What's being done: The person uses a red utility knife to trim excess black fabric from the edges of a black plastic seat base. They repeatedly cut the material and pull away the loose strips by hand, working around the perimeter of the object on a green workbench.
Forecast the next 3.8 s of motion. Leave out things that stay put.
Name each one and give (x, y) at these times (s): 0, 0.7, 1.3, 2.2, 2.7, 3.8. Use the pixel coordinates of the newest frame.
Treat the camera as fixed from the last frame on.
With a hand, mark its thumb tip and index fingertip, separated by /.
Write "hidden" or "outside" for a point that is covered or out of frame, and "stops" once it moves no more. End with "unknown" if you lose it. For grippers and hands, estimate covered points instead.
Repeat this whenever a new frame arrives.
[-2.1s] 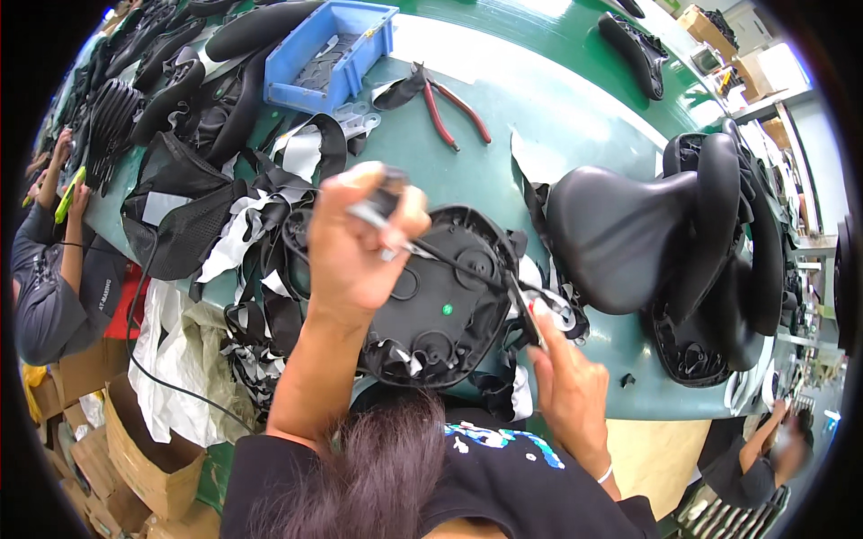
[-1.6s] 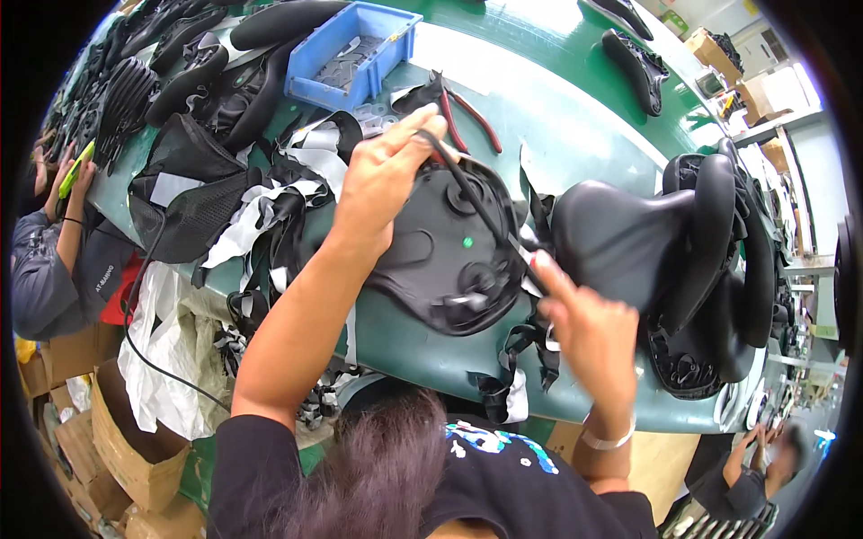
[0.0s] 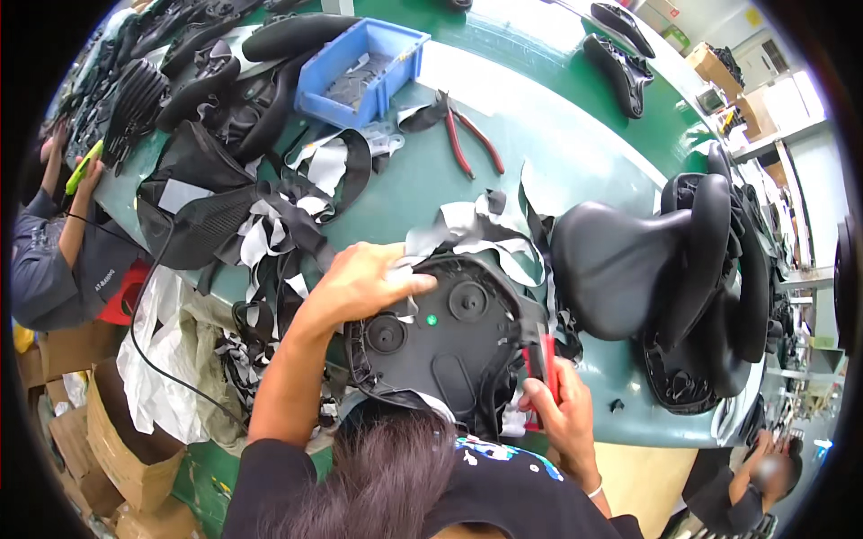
red utility knife: (542, 371) (630, 99) (640, 243) (530, 319) (518, 262) (538, 293)
black bicycle saddle: (438, 337) (506, 16) stops
black bicycle saddle: (619, 71) (605, 58) (574, 131) (430, 283) (418, 308) (435, 300)
black and white fabric strip: hidden hidden hidden (497, 296) (493, 291) (492, 218)
left hand: (418, 268)/(403, 247) (517, 222)/(494, 222) (536, 188)/(527, 119) (435, 204)/(424, 216) (380, 255)/(361, 238) (486, 238)/(485, 211)
right hand: (525, 389)/(537, 360) (612, 100)/(628, 100) (627, 232)/(611, 230) (541, 357)/(536, 313) (515, 290)/(539, 242) (548, 325)/(547, 277)

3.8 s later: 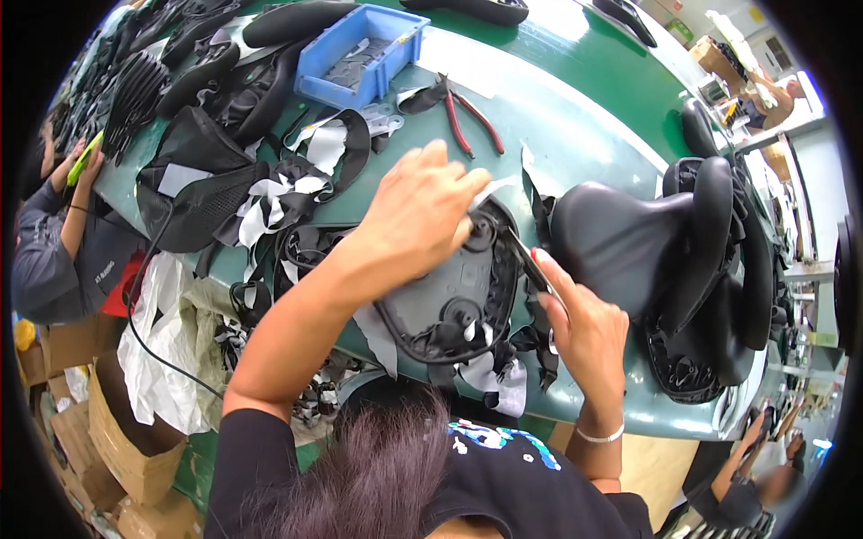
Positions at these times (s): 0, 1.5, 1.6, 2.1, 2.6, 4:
red utility knife: (537, 274) (533, 314) (535, 346) (687, 200) (675, 119) (569, 288)
black bicycle saddle: (431, 283) (438, 319) (443, 318) (483, 100) (547, 1) (547, 1)
black bicycle saddle: (697, 128) (697, 128) (697, 128) (697, 128) (696, 119) (432, 249)
black and white fabric strip: (488, 195) (410, 163) (326, 126) hidden hidden hidden
left hand: (482, 216)/(481, 188) (347, 62)/(360, 79) (204, 90)/(223, 94) (421, 91)/(420, 108) (541, 232)/(524, 210) (414, 185)/(415, 178)
right hand: (547, 306)/(546, 256) (553, 356)/(543, 303) (540, 380)/(547, 327) (651, 207)/(671, 194) (660, 96)/(668, 101) (567, 314)/(580, 273)

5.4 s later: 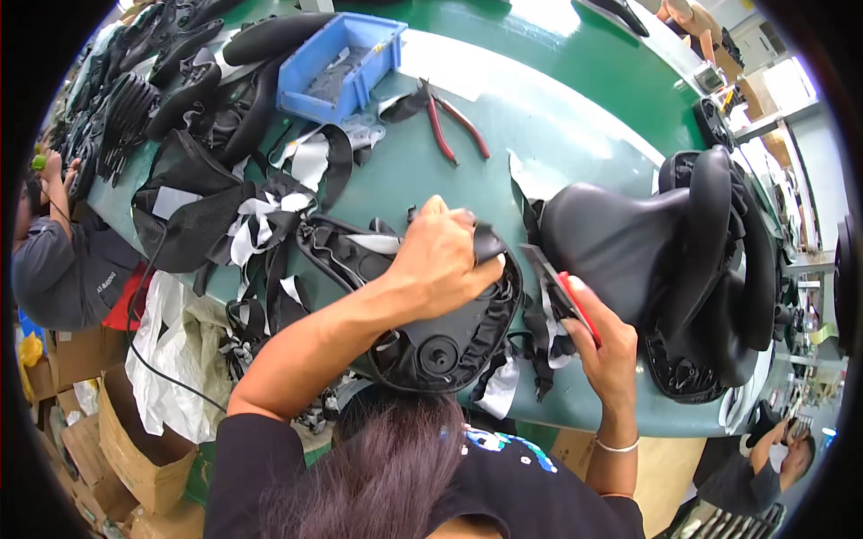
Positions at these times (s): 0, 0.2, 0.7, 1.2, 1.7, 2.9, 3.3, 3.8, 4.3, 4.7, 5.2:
red utility knife: (564, 296) (533, 300) (525, 283) (520, 315) (546, 263) (565, 342) (514, 398) (507, 401) (557, 331) (518, 368) (517, 310)
black bicycle saddle: (425, 317) (431, 312) (418, 276) (411, 265) (439, 318) (445, 341) (433, 348) (416, 351) (405, 310) (395, 308) (409, 297)
black and white fabric strip: (488, 245) (482, 228) (470, 203) (425, 170) (296, 227) (428, 289) (390, 295) (372, 279) (354, 272) (237, 267) hidden
left hand: (496, 260)/(483, 256) (491, 238)/(479, 248) (478, 173)/(444, 174) (389, 114)/(409, 135) (177, 183)/(209, 226) (411, 233)/(396, 197) (351, 203)/(350, 202) (371, 227)/(371, 244) (309, 213)/(340, 236) (142, 231)/(180, 270) (387, 412)/(366, 380)
right hand: (555, 318)/(562, 273) (545, 339)/(545, 293) (539, 313)/(538, 263) (547, 334)/(541, 286) (580, 293)/(552, 257) (561, 368)/(581, 322) (526, 420)/(533, 378) (520, 425)/(519, 384) (548, 357)/(551, 312) (542, 390)/(523, 355) (509, 332)/(518, 306)

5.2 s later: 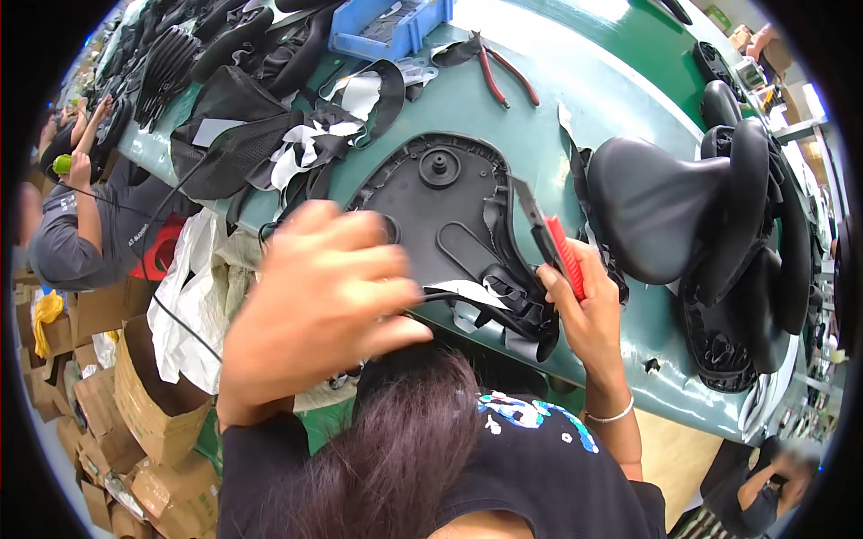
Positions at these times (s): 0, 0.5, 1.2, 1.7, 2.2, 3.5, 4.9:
red utility knife: (556, 249) (519, 297) (562, 140) (555, 10) (669, 111) (546, 208) (569, 237)
black bicycle saddle: (445, 229) (422, 239) (448, 169) outside stops
black bicycle saddle: (232, 39) (232, 39) (232, 39) (214, 55) (447, 99) (444, 252) (474, 202)
black and white fabric strip: hidden hidden hidden hidden hidden (517, 225) (482, 119)
left hand: (415, 344)/(396, 307) (481, 277)/(481, 266) (382, 86)/(377, 99) (244, 23)/(252, 32) (277, 100)/(315, 87) (408, 181)/(388, 164) (445, 70)/(464, 89)
right hand: (547, 271)/(556, 245) (544, 329)/(516, 290) (531, 166)/(546, 134) outside/(546, 2) (636, 120)/(636, 105) (547, 236)/(575, 181) (591, 269)/(583, 222)

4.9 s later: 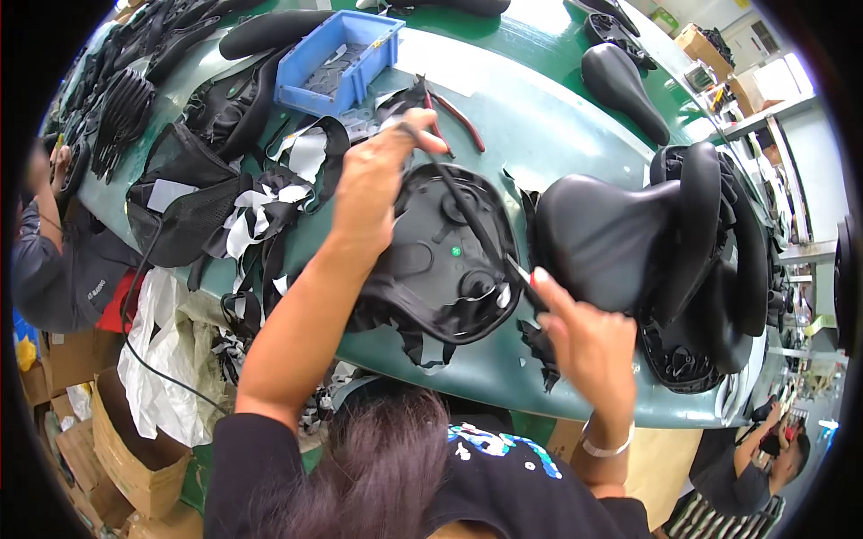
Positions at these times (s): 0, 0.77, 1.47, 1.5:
red utility knife: (530, 287) (525, 250) (526, 333) (528, 340)
black bicycle saddle: (438, 263) (438, 309) (356, 292) (376, 304)
black and white fabric strip: (445, 178) (453, 255) (348, 188) (322, 173)
left hand: (409, 128)/(428, 146) (463, 262)/(435, 257) (264, 85)/(246, 149) (225, 83)/(213, 156)
right hand: (552, 315)/(544, 273) (548, 276)/(522, 226) (543, 372)/(540, 318) (538, 377)/(541, 324)

